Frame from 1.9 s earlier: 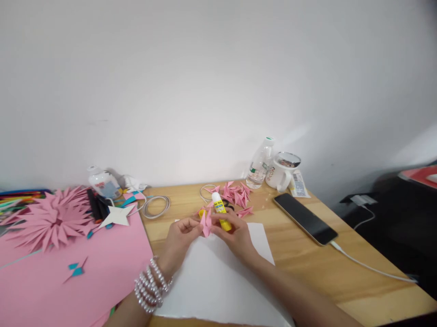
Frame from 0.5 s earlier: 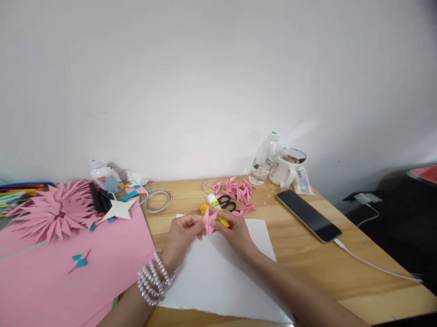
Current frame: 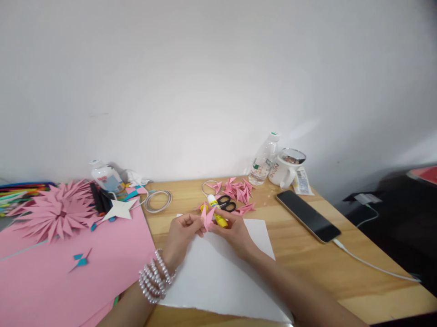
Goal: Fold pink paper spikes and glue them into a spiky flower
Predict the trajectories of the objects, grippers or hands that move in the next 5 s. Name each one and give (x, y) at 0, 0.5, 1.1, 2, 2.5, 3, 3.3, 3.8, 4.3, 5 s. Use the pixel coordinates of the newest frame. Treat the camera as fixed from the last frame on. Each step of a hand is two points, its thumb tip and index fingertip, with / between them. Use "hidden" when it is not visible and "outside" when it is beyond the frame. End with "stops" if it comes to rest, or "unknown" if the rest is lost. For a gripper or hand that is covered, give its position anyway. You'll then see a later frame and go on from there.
yellow glue stick: (216, 211) (216, 214) (216, 215) (219, 210) (219, 208) (221, 204) (215, 210) (205, 220) (227, 212) (230, 214)
small fan of glued pink paper spikes: (208, 219) (208, 220) (209, 221) (212, 217) (215, 227) (205, 213) (203, 212) (206, 212) (204, 213) (212, 224)
left hand: (206, 220)/(205, 228) (207, 222)/(206, 229) (209, 222)/(209, 231) (217, 230)/(214, 234) (222, 236)/(219, 240) (208, 221)/(213, 227) (206, 220)/(211, 232) (210, 222)/(211, 234) (209, 221)/(215, 227) (217, 230)/(214, 234)
right hand: (210, 226)/(206, 209) (211, 227)/(205, 212) (212, 229)/(206, 215) (213, 224)/(213, 217) (216, 221)/(214, 215) (224, 211)/(220, 209) (211, 231)/(223, 213) (206, 236)/(209, 221) (217, 218)/(218, 209) (216, 217)/(221, 216)

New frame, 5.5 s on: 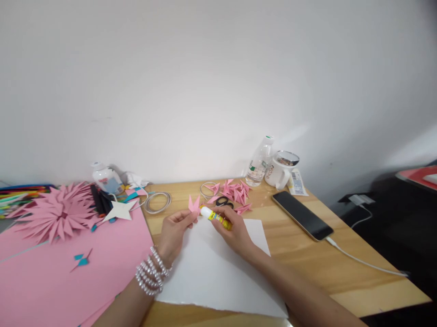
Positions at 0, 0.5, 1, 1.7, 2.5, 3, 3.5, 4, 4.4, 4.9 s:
yellow glue stick: (216, 218) (214, 222) (217, 220) (216, 222) (215, 220) (219, 216) (228, 201) (224, 209) (229, 206) (231, 206)
small fan of glued pink paper spikes: (194, 207) (196, 208) (195, 210) (194, 209) (196, 210) (196, 210) (209, 229) (212, 234) (214, 235) (216, 237)
left hand: (199, 214)/(198, 220) (197, 216)/(197, 222) (198, 217)/(198, 224) (196, 214)/(196, 222) (198, 217)/(200, 220) (200, 217)/(199, 223) (203, 229)/(208, 228) (197, 240)/(211, 232) (200, 242)/(216, 231) (204, 245)/(215, 237)
right hand: (215, 221)/(211, 213) (213, 227)/(208, 215) (216, 222)/(210, 212) (214, 224)/(211, 218) (213, 225)/(210, 216) (218, 217)/(217, 213) (229, 204)/(229, 199) (227, 204)/(227, 209) (228, 204)/(230, 205) (228, 206)/(232, 206)

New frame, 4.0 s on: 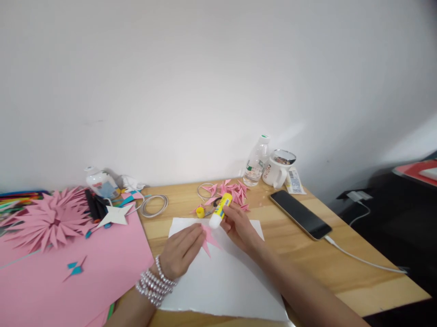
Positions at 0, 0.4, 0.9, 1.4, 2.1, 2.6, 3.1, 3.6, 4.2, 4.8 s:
yellow glue stick: (221, 211) (225, 208) (227, 208) (228, 206) (224, 215) (225, 211) (224, 200) (240, 198) (241, 198) (228, 212)
small fan of glued pink paper spikes: (208, 237) (210, 238) (212, 241) (215, 246) (209, 243) (202, 234) (175, 209) (185, 212) (189, 215) (194, 218)
folded pink paper spike: hidden hidden hidden hidden hidden hidden hidden (228, 217) (227, 206) (208, 215)
left hand: (194, 244)/(208, 235) (196, 246)/(212, 235) (200, 249)/(211, 240) (201, 255)/(214, 247) (199, 240)/(207, 238) (194, 234)/(199, 231) (180, 211)/(176, 218) (192, 215)/(187, 222) (197, 219)/(194, 224) (205, 226)/(208, 222)
right hand: (224, 206)/(224, 211) (225, 206)/(226, 207) (225, 208)/(228, 208) (227, 202)/(227, 206) (224, 211)/(224, 213) (224, 214)/(227, 207) (226, 204)/(228, 202) (229, 205)/(231, 203) (223, 204)/(228, 206) (212, 223)/(215, 215)

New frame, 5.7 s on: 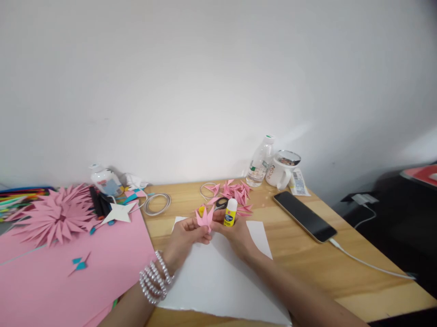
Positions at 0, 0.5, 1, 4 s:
yellow glue stick: (230, 214) (230, 214) (229, 214) (317, 209)
small fan of glued pink paper spikes: (203, 219) (204, 218) (204, 218) (193, 214)
left hand: (211, 229)/(210, 229) (211, 227)/(209, 229) (210, 227)/(207, 230) (202, 219)/(199, 226)
right hand: (211, 224)/(214, 218) (211, 224)/(215, 218) (210, 226)/(215, 218) (261, 218)/(260, 229)

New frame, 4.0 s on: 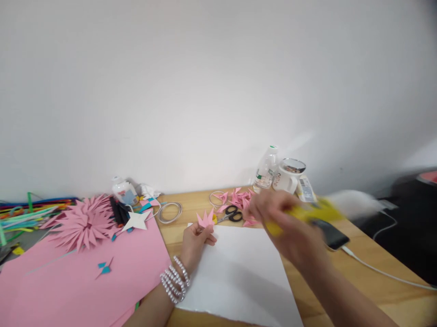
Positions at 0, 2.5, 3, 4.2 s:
yellow glue stick: (318, 213) (324, 260) (236, 220) (237, 223)
small fan of glued pink paper spikes: (206, 221) (201, 221) (213, 226) (216, 227)
left hand: (215, 225)/(212, 232) (209, 221)/(209, 223) (219, 227)/(221, 230) (221, 229)/(224, 237)
right hand: (269, 222)/(269, 232) (257, 258)/(256, 251) (221, 225)/(222, 226) (221, 231)/(223, 227)

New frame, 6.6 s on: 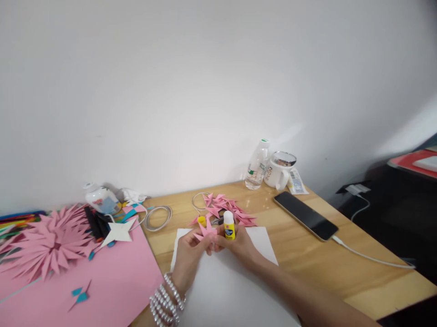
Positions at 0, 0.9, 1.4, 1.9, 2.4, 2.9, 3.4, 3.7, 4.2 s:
yellow glue stick: (229, 227) (229, 226) (221, 232) (224, 228) (221, 238) (224, 229) (222, 236) stops
small fan of glued pink paper spikes: (207, 233) (205, 231) (198, 228) (200, 230) (198, 229) (199, 229) (199, 231) (198, 229) (196, 226)
left hand: (213, 234)/(213, 241) (212, 233)/(211, 239) (205, 229)/(205, 235) (206, 231)/(207, 239) (204, 230)/(206, 237) (205, 230)/(206, 237) (206, 232)/(206, 239) (203, 230)/(204, 236) (200, 228)/(199, 236)
right hand: (214, 237)/(217, 240) (214, 237)/(219, 232) (219, 234)/(216, 228) (222, 231)/(219, 223) (221, 236)/(215, 231) (223, 232)/(218, 225) (221, 236)/(215, 230) stops

